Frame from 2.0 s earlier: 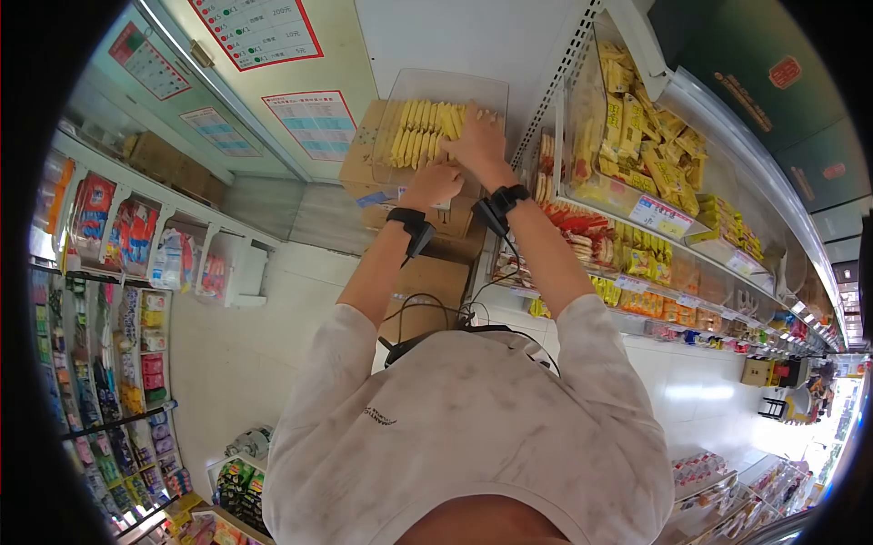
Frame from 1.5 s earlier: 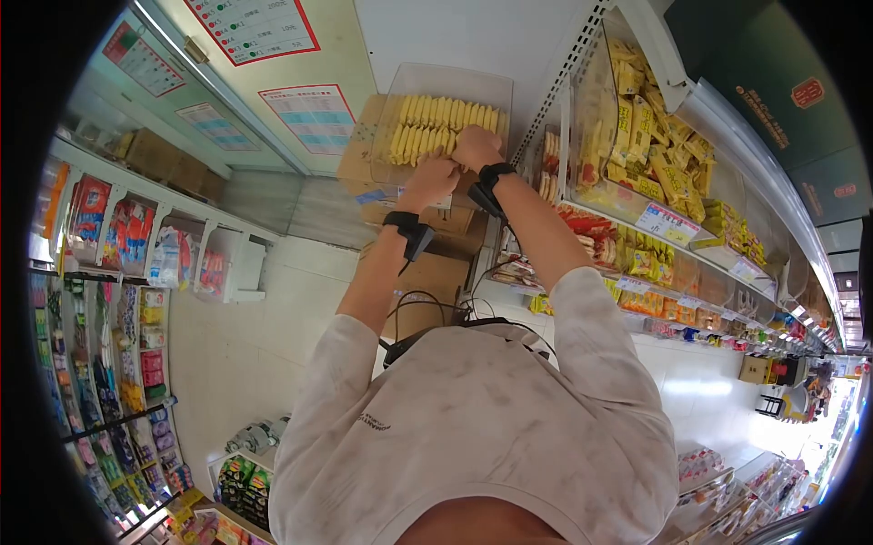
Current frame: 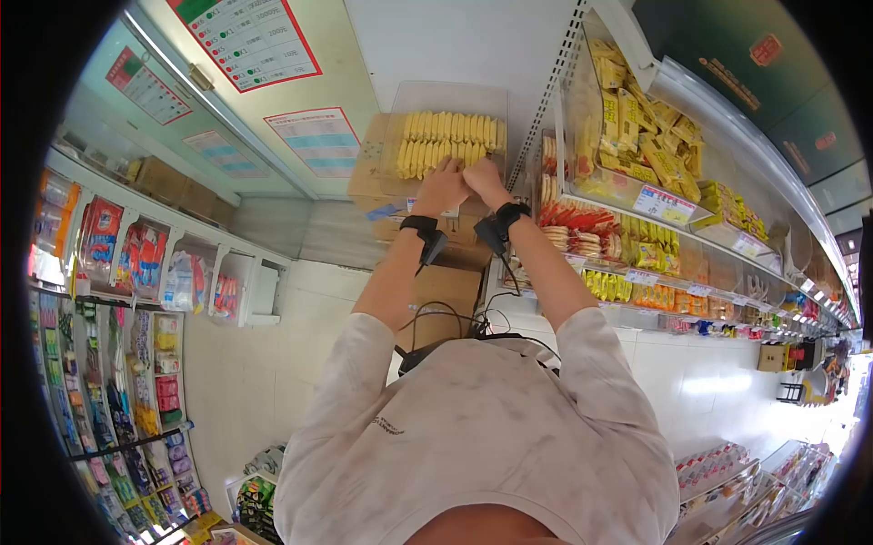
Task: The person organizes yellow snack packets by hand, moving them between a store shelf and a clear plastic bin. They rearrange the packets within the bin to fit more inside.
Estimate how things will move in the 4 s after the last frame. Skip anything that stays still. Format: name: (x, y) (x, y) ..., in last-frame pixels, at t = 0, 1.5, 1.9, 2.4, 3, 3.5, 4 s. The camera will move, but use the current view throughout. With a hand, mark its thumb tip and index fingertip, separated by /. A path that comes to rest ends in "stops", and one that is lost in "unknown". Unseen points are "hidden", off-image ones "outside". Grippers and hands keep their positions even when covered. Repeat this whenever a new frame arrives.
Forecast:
yellow snack packet: hidden (672, 152) (676, 150) (614, 126) (623, 122) (619, 121) (613, 130)
right hand: (466, 177)/(468, 180) (675, 162)/(689, 145) (679, 141)/(689, 125) (614, 129)/(624, 109) (617, 127)/(629, 107) (612, 130)/(628, 119) (612, 133)/(625, 114)

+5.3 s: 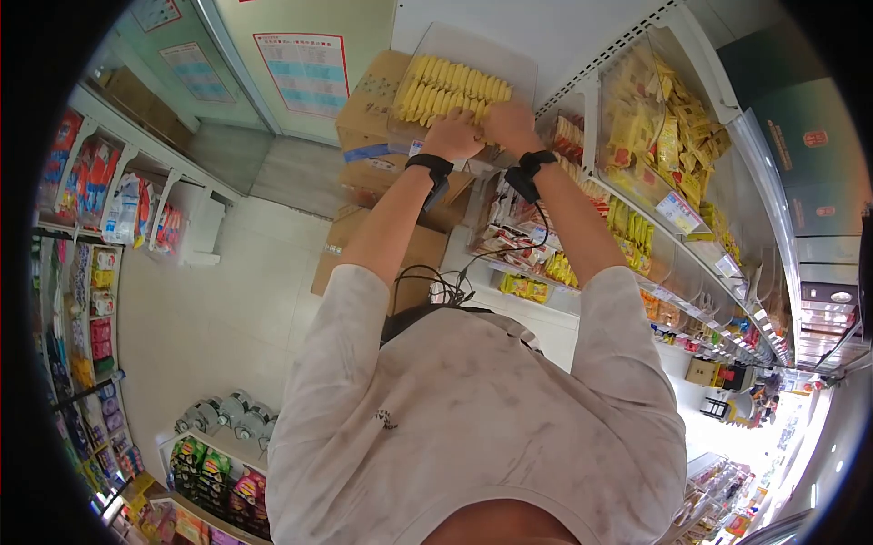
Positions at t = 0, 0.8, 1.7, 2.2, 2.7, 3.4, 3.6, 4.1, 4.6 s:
right hand: (493, 121)/(499, 118) (497, 120)/(501, 117) (494, 144)/(498, 121) (497, 147)/(495, 103) (495, 143)/(493, 99) (503, 151)/(493, 95) (497, 152)/(487, 96) (497, 151)/(495, 99) (491, 143)/(492, 94)

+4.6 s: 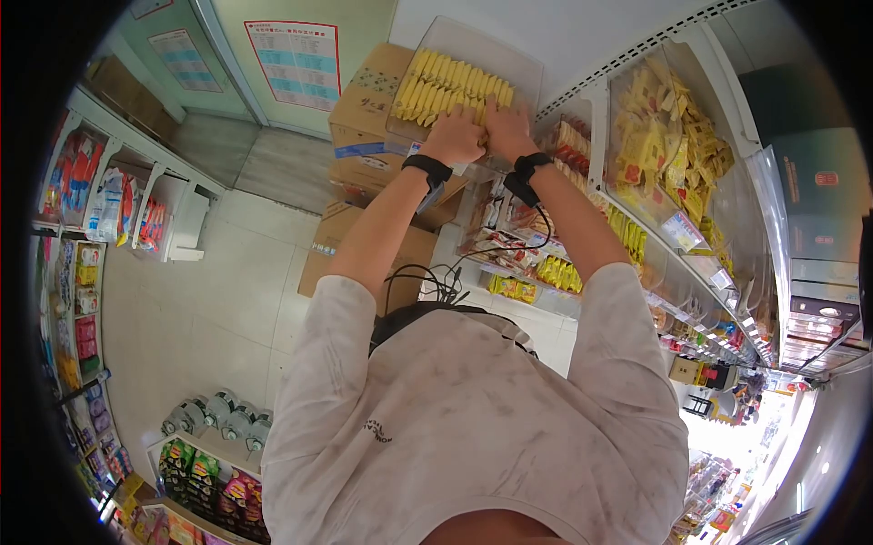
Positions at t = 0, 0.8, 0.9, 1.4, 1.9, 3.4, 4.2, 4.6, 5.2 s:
left hand: (478, 149)/(477, 137) (477, 149)/(487, 138) (478, 149)/(487, 141) (479, 150)/(486, 141) (479, 150)/(486, 141) (472, 138)/(480, 121) (463, 144)/(463, 119) (467, 140)/(465, 112) (459, 145)/(450, 141)
right hand: (491, 145)/(495, 95) (499, 137)/(505, 105) (500, 141)/(504, 110) (505, 142)/(505, 114) (502, 144)/(502, 118) (499, 139)/(500, 135) (490, 142)/(495, 128) (491, 148)/(495, 130) (468, 113)/(479, 94)

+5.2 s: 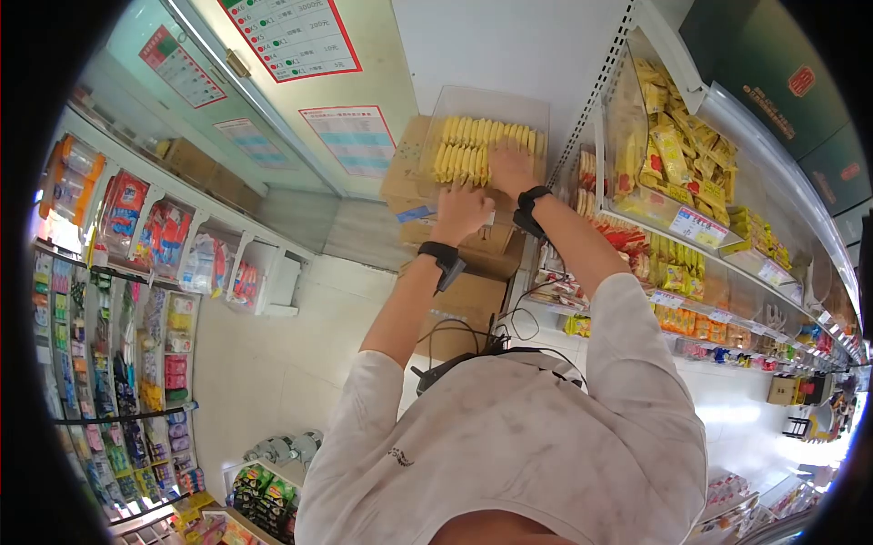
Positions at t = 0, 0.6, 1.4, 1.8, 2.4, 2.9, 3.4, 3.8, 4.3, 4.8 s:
left hand: (484, 196)/(479, 194) (486, 201)/(477, 205) (489, 201)/(476, 205) (488, 201)/(475, 210) (489, 200)/(476, 206) (489, 193)/(480, 186) (542, 232)/(544, 219) (608, 247)/(612, 237) (647, 256)/(662, 247) (660, 246)/(677, 231)
right hand: (493, 165)/(497, 146) (468, 177)/(483, 153) (442, 175)/(473, 144) (497, 176)/(500, 164) (501, 281)/(495, 261) (623, 342)/(625, 322) (754, 272)/(755, 254) (709, 212)/(704, 180) (698, 198)/(683, 163) (710, 182)/(705, 154)

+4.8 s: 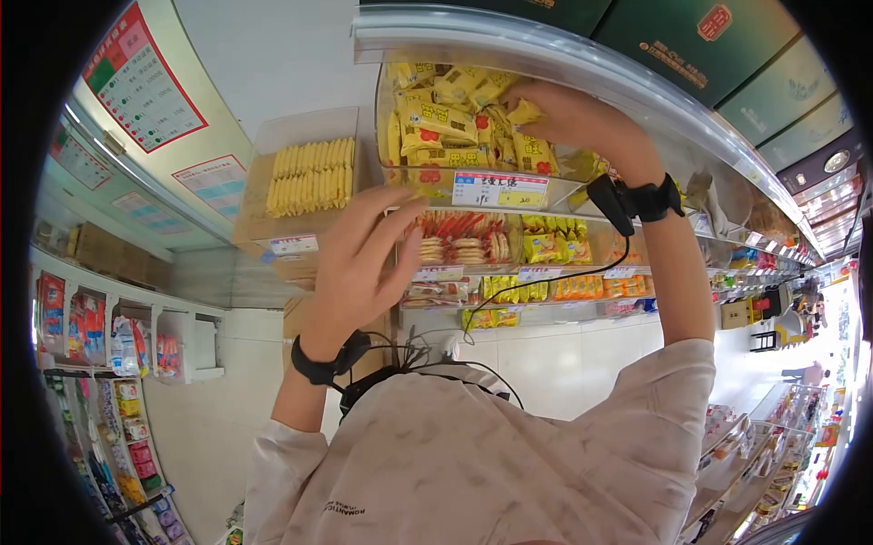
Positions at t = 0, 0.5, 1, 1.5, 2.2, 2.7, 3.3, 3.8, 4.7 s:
yellow snack packet with red logo: hidden hidden hidden hidden (531, 132) (508, 237) (386, 251) (342, 296) (326, 313)
yellow snack packet: hidden hidden hidden hidden hidden (541, 289) (525, 272) (378, 300) (363, 296)
left hand: (408, 233)/(420, 207) (500, 198)/(479, 163) (491, 205)/(483, 159) (489, 205)/(486, 158) (489, 203)/(483, 149) (463, 210)/(498, 212) (395, 260)/(407, 225) (320, 267)/(362, 243) (349, 321)/(338, 274)
right hand: (522, 128)/(510, 99) (522, 166)/(497, 121) (525, 131)/(511, 94) (540, 94)/(540, 65) (527, 145)/(514, 112) (504, 256)/(504, 225) (583, 256)/(504, 244) (397, 311)/(379, 286) (379, 330)/(368, 282)

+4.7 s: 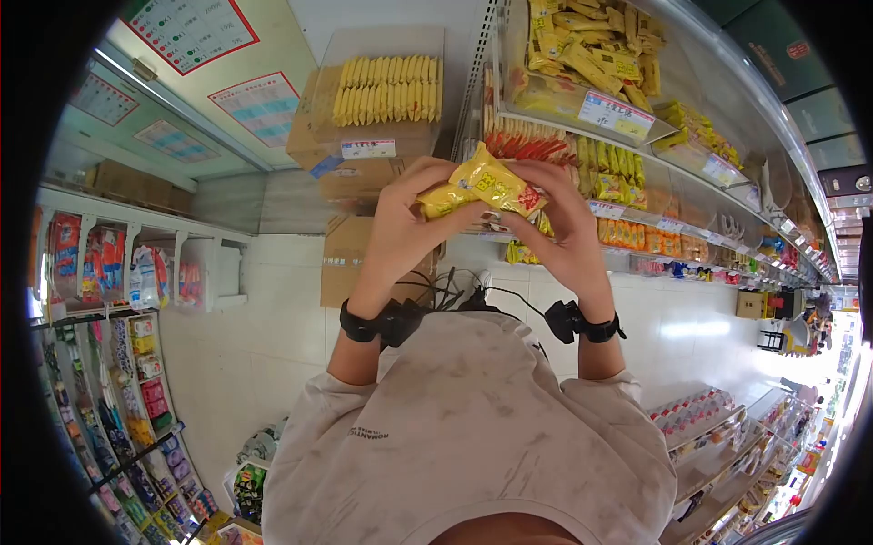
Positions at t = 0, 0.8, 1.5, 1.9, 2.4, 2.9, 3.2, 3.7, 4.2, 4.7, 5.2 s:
yellow snack packet with red logo: (450, 199) (471, 185) (479, 188) (468, 184) (470, 188) (454, 196) (448, 191) (426, 190) (431, 182) (430, 178) (422, 173)
yellow snack packet: (496, 184) (423, 156) (453, 145) (440, 147) (443, 149) (426, 155) (419, 153) (398, 156) (401, 148) (397, 141) (392, 139)
left hand: (471, 212)/(467, 160) (465, 150)/(462, 133) (490, 142)/(482, 137) (475, 142)/(470, 139) (477, 147)/(473, 143) (460, 152)/(458, 148) (453, 150)/(449, 145) (427, 149)/(426, 146) (430, 142)/(428, 142) (429, 138)/(425, 136) (422, 134)/(420, 134)
right hand: (510, 220)/(513, 168) (539, 171)/(551, 120) (573, 52)/(560, 9) (605, 53)/(579, 13) (569, 78)/(569, 23) (595, 49)/(588, 10) (591, 79)/(595, 63) (584, 79)/(575, 50) (583, 35)/(585, 4) (578, 72)/(571, 67) (564, 77)/(532, 70)

